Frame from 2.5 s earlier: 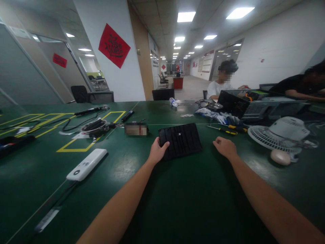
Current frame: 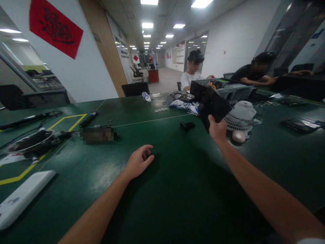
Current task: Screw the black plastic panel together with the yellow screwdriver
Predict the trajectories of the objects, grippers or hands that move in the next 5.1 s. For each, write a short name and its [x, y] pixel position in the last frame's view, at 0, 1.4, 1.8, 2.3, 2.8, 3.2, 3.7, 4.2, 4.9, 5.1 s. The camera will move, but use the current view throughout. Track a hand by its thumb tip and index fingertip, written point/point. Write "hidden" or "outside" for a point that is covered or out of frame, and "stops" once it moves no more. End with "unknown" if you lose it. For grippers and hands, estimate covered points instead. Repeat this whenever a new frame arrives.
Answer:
black plastic panel: [214, 108] [145, 149] [145, 149] [152, 143] [158, 159] [147, 156] stops
small black plastic stand neck: [187, 126] [181, 129] [179, 126] [182, 123] [181, 123] [182, 125] [168, 129] [149, 147] [144, 152] [149, 147]
left hand: [153, 156]/[153, 149] [121, 144]/[133, 141] [118, 144]/[131, 142] [143, 172]/[151, 143] [142, 187]/[158, 161] [117, 174]/[132, 155] [120, 174]/[130, 158] [122, 175]/[130, 160] [118, 172]/[131, 160] [117, 172]/[130, 160]
right hand: [208, 116]/[208, 116] [177, 132]/[182, 126] [174, 128]/[178, 125] [180, 124]/[180, 123] [182, 121]/[178, 127] [176, 127]/[179, 130] [162, 134]/[165, 131] [147, 156]/[144, 147] [146, 158]/[135, 152] [146, 155]/[139, 146]

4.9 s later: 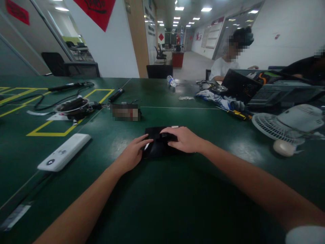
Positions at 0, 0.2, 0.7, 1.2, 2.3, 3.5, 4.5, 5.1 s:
black plastic panel: [165, 144] [167, 143] [169, 143] [169, 142] [169, 142] [168, 142] [166, 132] [169, 128]
small black plastic stand neck: [169, 137] [174, 132] [174, 131] [176, 133] [176, 123] [179, 133] [182, 136] hidden
left hand: [140, 149]/[152, 141] [140, 149]/[152, 141] [140, 150]/[153, 140] [140, 150]/[153, 140] [140, 150]/[153, 140] [139, 150]/[152, 141] [161, 144]/[172, 114] [174, 121]/[179, 121]
right hand: [170, 143]/[161, 135] [171, 141]/[164, 130] [175, 137]/[163, 125] [169, 142]/[176, 134] [172, 128]/[172, 127] [184, 123]/[182, 117] [185, 143]/[182, 129] [191, 128]/[187, 125]

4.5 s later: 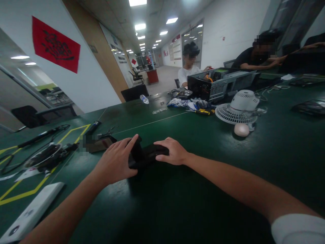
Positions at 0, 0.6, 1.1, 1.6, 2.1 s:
black plastic panel: [136, 155] [137, 150] [141, 155] [144, 155] [146, 156]
left hand: [133, 168]/[137, 136] [134, 144]/[146, 140] [136, 144]/[144, 141] [123, 138]/[124, 130] [114, 157]/[114, 155]
right hand: [154, 159]/[153, 145] [159, 142]/[158, 140] [157, 145]/[160, 147] [176, 129]/[177, 126] [193, 118]/[199, 111]

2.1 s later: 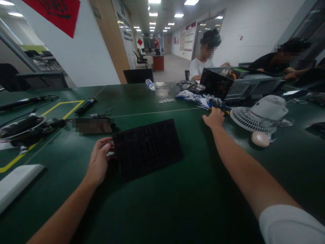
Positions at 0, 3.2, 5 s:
black plastic panel: [148, 148] [139, 191] hidden
yellow and black screwdriver: hidden [196, 120] [165, 119]
left hand: [111, 144]/[112, 141] [119, 185]/[119, 173] unknown
right hand: [204, 115]/[211, 108] [202, 114]/[202, 113] [217, 118]/[223, 111]

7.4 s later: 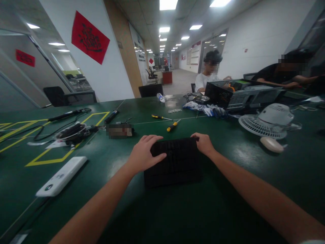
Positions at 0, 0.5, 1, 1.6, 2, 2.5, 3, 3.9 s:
black plastic panel: [173, 162] [174, 154] [171, 155] [173, 155] stops
small silver screw: hidden hidden [200, 117] [174, 145] stops
left hand: [165, 154]/[163, 140] [167, 146]/[164, 136] [151, 146]/[149, 141] [161, 153]/[161, 154] stops
right hand: [192, 140]/[190, 140] [192, 137]/[191, 137] [197, 120]/[197, 118] [175, 147]/[174, 147] [175, 147]/[173, 147] [173, 145]/[177, 143] [181, 118]/[180, 115] [173, 124]/[172, 122]

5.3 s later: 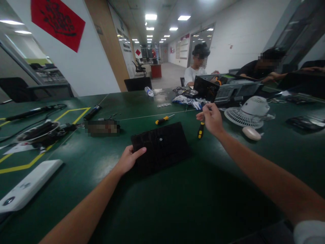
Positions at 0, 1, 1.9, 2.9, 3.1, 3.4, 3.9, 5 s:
black plastic panel: [161, 148] [156, 142] [155, 140] stops
yellow and black screwdriver: [202, 127] [187, 103] [177, 119] [172, 122] stops
small silver screw: [160, 139] [156, 133] stops
left hand: [148, 149]/[147, 151] [145, 143]/[142, 145] [144, 144]/[139, 137] [149, 146]/[145, 143] [149, 146]/[145, 143] [149, 146]/[145, 144] [149, 146]/[145, 143] [149, 147]/[145, 141]
right hand: [202, 106]/[203, 109] [187, 109]/[185, 100] [181, 122]/[175, 123] [175, 125]/[171, 124] [174, 126]/[170, 125] [174, 125]/[171, 125] [175, 126]/[171, 126] [175, 122]/[179, 125]

